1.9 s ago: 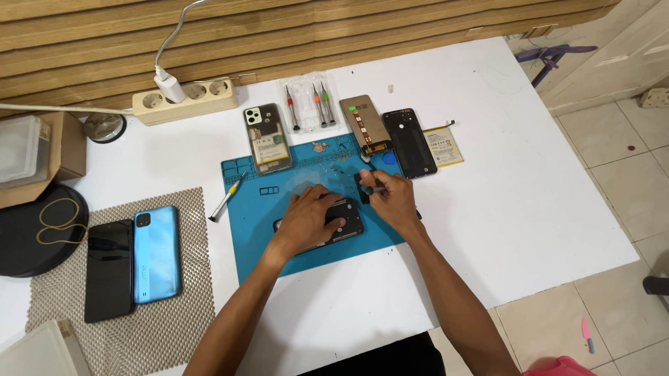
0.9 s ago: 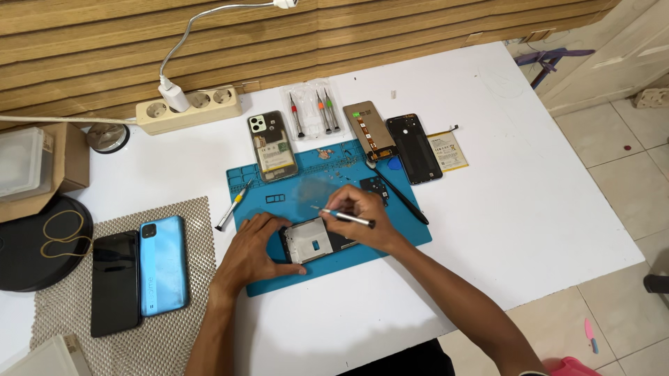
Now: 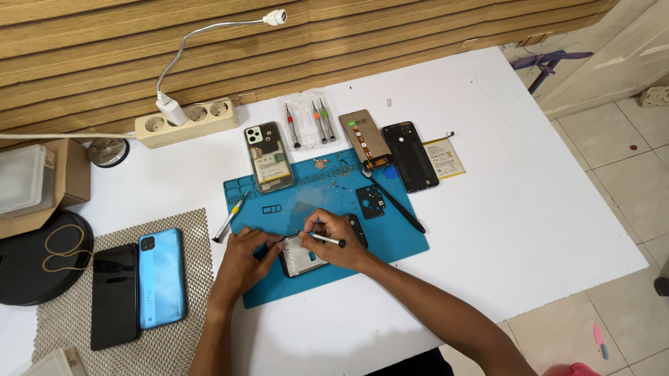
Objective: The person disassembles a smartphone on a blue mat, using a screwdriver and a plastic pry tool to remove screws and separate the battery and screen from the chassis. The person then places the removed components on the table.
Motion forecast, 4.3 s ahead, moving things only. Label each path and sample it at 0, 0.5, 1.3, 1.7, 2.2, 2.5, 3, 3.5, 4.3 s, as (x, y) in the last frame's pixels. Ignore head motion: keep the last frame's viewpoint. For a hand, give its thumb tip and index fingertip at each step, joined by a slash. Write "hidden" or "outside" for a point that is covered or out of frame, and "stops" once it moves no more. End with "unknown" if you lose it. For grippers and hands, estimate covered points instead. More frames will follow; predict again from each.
silver screwdriver with black cap: (323, 238) (322, 238) (313, 249) stops
left hand: (283, 248)/(281, 244) (291, 289)/(275, 241) stops
right hand: (301, 238)/(307, 234) (302, 242)/(309, 234) (295, 254)/(304, 249) (297, 256)/(305, 249) (294, 256)/(305, 252) (294, 256)/(304, 251) (294, 253)/(304, 248) (292, 255)/(300, 251) (294, 257)/(304, 254)

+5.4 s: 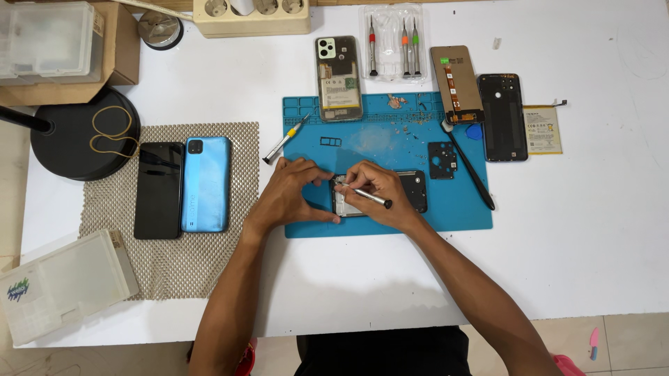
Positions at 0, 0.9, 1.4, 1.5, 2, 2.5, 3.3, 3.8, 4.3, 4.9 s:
silver screwdriver with black cap: (368, 195) (373, 201) (372, 205) (371, 206) (372, 204) (372, 206) stops
right hand: (343, 194)/(352, 191) (344, 201)/(361, 201) (343, 204)/(360, 204) (342, 205)/(361, 204) (344, 204)/(359, 203) (342, 206)/(361, 206) (341, 207)/(357, 203) (340, 210)/(360, 206) (341, 205)/(358, 205) (339, 212)/(360, 208)

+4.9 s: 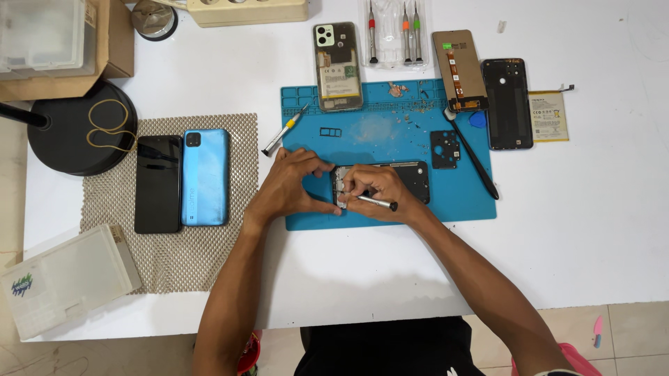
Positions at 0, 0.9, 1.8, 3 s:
right hand: (341, 203)/(363, 198) (346, 214)/(365, 207) (341, 211)/(363, 203) (347, 216)/(362, 208)

